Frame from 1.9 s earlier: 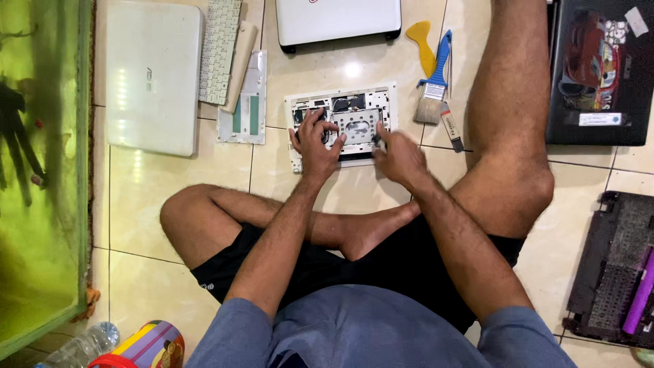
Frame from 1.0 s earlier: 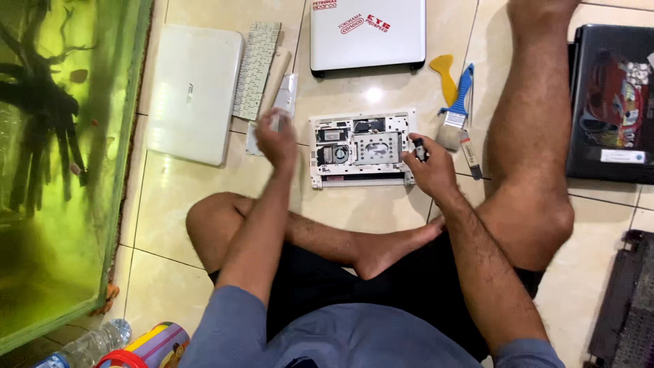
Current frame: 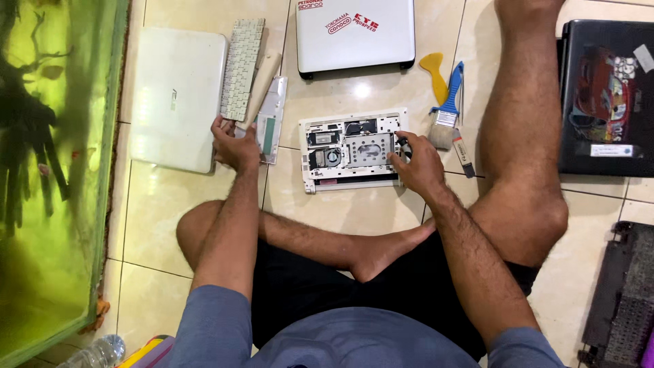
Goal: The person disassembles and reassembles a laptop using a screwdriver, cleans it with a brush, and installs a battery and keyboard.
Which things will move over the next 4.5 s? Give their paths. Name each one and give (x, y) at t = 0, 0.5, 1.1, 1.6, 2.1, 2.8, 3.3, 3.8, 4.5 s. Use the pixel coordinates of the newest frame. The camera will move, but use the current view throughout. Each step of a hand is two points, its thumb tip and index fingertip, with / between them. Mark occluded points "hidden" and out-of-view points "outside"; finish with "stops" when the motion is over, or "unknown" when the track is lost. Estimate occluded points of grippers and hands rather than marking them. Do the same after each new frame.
long cream laptop battery: (260, 90) (268, 101) (339, 203) (351, 199) (347, 196) (343, 193) (345, 189) stops
black and silver screwdriver: (404, 149) (405, 148) (371, 198) (373, 188) (372, 188) (369, 189) (358, 201) (369, 195) (368, 194)
left hand: (253, 128)/(221, 118) (257, 127)/(242, 124) (311, 212)/(304, 188) (331, 210)/(330, 194) (324, 205)/(321, 191) stops
right hand: (390, 155)/(398, 133) (391, 151)/(397, 129) (370, 211)/(360, 185) (380, 212)/(372, 186) (374, 210)/(369, 183) (372, 207)/(366, 181) (371, 202)/(359, 185) (372, 198)/(372, 182) (380, 196)/(373, 185)

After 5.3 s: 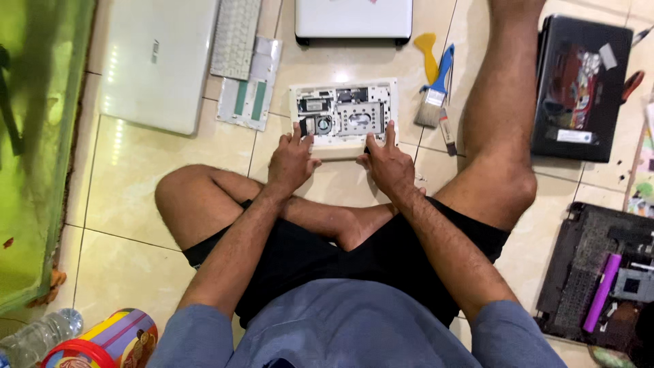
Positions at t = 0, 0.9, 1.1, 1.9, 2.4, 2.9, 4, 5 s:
white and green Acer netbook: (343, 118) (347, 130) (348, 129) (349, 128) (351, 131) (350, 131) (347, 125) (347, 125)
white laptop bottom cover panel: (250, 86) (255, 82) (253, 80) (259, 83) (264, 87) (265, 77) (270, 78) (336, 130)
black and silver screwdriver: (367, 150) (386, 150) (386, 146) (387, 141) (389, 141) (388, 138) (379, 144) (359, 128)
left hand: (319, 163)/(312, 136) (253, 116)/(248, 115) (251, 111)/(251, 115) (249, 98)/(246, 97) (267, 105)/(262, 108) (267, 84)/(267, 91) (249, 120)/(257, 117) (309, 141)/(308, 137)
right hand: (360, 156)/(370, 136) (374, 156)/(380, 140) (373, 154)/(380, 137) (373, 148)/(380, 131) (375, 148)/(380, 130) (376, 144)/(380, 129) (358, 148)/(363, 133) (360, 162)/(350, 111)

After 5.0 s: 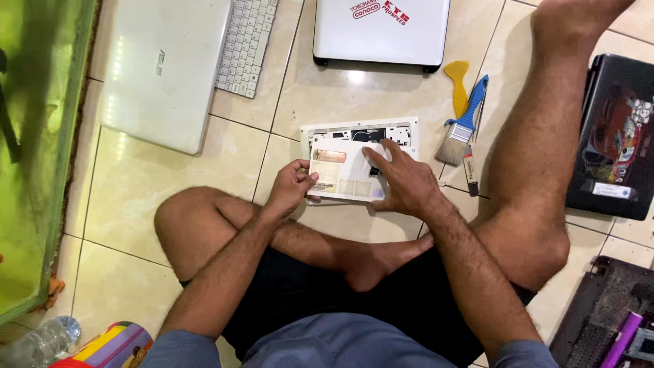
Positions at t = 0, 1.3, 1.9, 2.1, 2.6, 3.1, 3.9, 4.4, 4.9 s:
white laptop bottom cover panel: (349, 171) (358, 157) (356, 156) (358, 156) (358, 154) (356, 155) (358, 153) (363, 163) (361, 174)
black and silver screwdriver: (375, 171) (367, 171) (399, 155) (402, 156) (416, 151) (425, 157) (420, 165) (430, 169) (431, 180)
left hand: (318, 174)/(318, 167) (327, 191)/(324, 152) (326, 182)/(324, 153) (316, 164)/(318, 149) (318, 164)/(300, 141) (312, 163)/(295, 134) (314, 175)/(298, 127) (313, 164)/(294, 135) (336, 188)/(331, 183)
right hand: (373, 208)/(366, 151) (374, 193)/(357, 147) (390, 171)/(389, 130) (395, 172)/(393, 130) (398, 164)/(420, 136) (410, 166)/(425, 140) (407, 175)/(425, 137) (409, 170)/(435, 136) (407, 184)/(423, 165)

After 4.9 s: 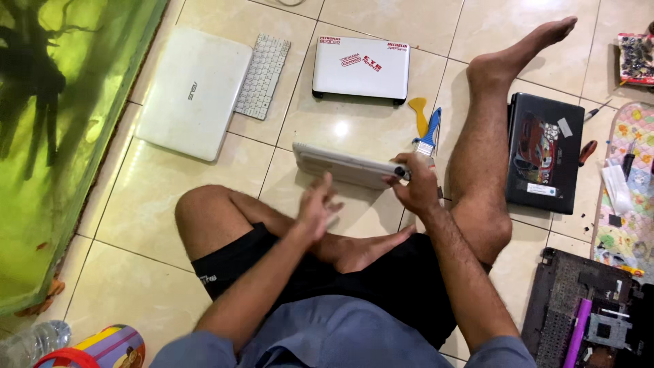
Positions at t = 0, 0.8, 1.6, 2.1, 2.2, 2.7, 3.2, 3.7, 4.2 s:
white and green Acer netbook: (349, 167) (341, 170) (348, 168) (361, 148) stops
black and silver screwdriver: (401, 173) (390, 169) (402, 133) (424, 94) (425, 93) (458, 111) (434, 190) (420, 187) (385, 200)
left hand: (329, 173)/(325, 179) (329, 161)/(325, 166) (332, 194)/(329, 190) (338, 197)/(335, 191) (339, 198)/(333, 197) (335, 189)/(326, 196) (301, 141)/(293, 136) (301, 140)/(300, 143) (352, 203)/(348, 200)
right hand: (383, 178)/(394, 161) (373, 178)/(366, 166) (392, 139)/(386, 127) (410, 88)/(411, 91) (409, 86)/(411, 91) (447, 103)/(456, 89) (443, 174)/(429, 176) (410, 189)/(421, 179) (382, 199)/(390, 195)

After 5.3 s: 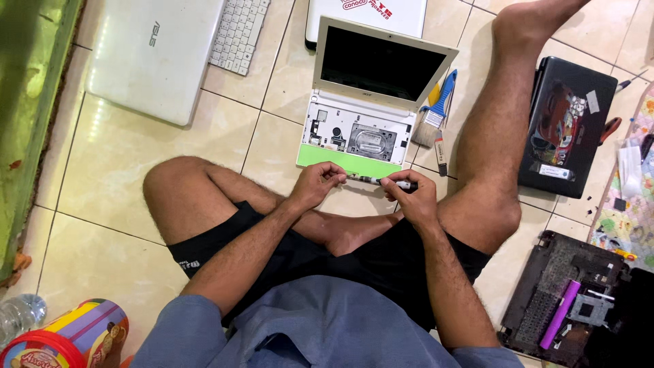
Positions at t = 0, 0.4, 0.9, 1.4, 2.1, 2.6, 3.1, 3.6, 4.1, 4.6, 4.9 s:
white and green Acer netbook: (364, 107) (364, 107) (365, 104) (365, 105) (369, 98) (368, 97) stops
black and silver screwdriver: (382, 182) (381, 182) (415, 166) (393, 155) (447, 116) (436, 105) (433, 96) (427, 90) stops
left hand: (346, 177)/(346, 175) (345, 178)/(345, 177) (316, 153)/(291, 133) (321, 154)/(308, 143) (317, 141)/(307, 121) stops
right hand: (382, 180)/(389, 178) (380, 184)/(388, 176) (414, 158)/(416, 161) (404, 156)/(402, 162) (442, 113)/(450, 113) (433, 106)/(441, 105) (429, 95)/(435, 90) (432, 89)/(440, 72) (428, 74)/(443, 58) (431, 77)/(444, 63) (428, 87)/(445, 52)

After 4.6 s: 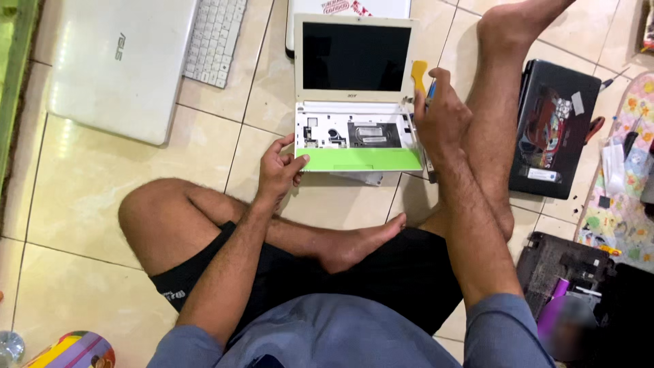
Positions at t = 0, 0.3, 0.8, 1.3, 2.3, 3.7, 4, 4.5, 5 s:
black and silver screwdriver: (417, 100) (418, 101) (417, 103) (426, 100) (417, 110) (357, 149) (353, 149) (354, 146) (359, 142)
left hand: (308, 157)/(297, 137) (306, 158)/(295, 139) (306, 157)/(294, 137) (257, 114)/(247, 105) (305, 155)/(305, 158) (304, 145)/(308, 145) (310, 151)/(312, 148) stops
right hand: (419, 91)/(432, 76) (416, 100)/(432, 66) (414, 98)/(424, 68) (424, 100)/(434, 79) (408, 114)/(422, 97) (356, 148)/(373, 137) (352, 150)/(370, 134) (354, 144)/(368, 133) (354, 146)/(365, 128)

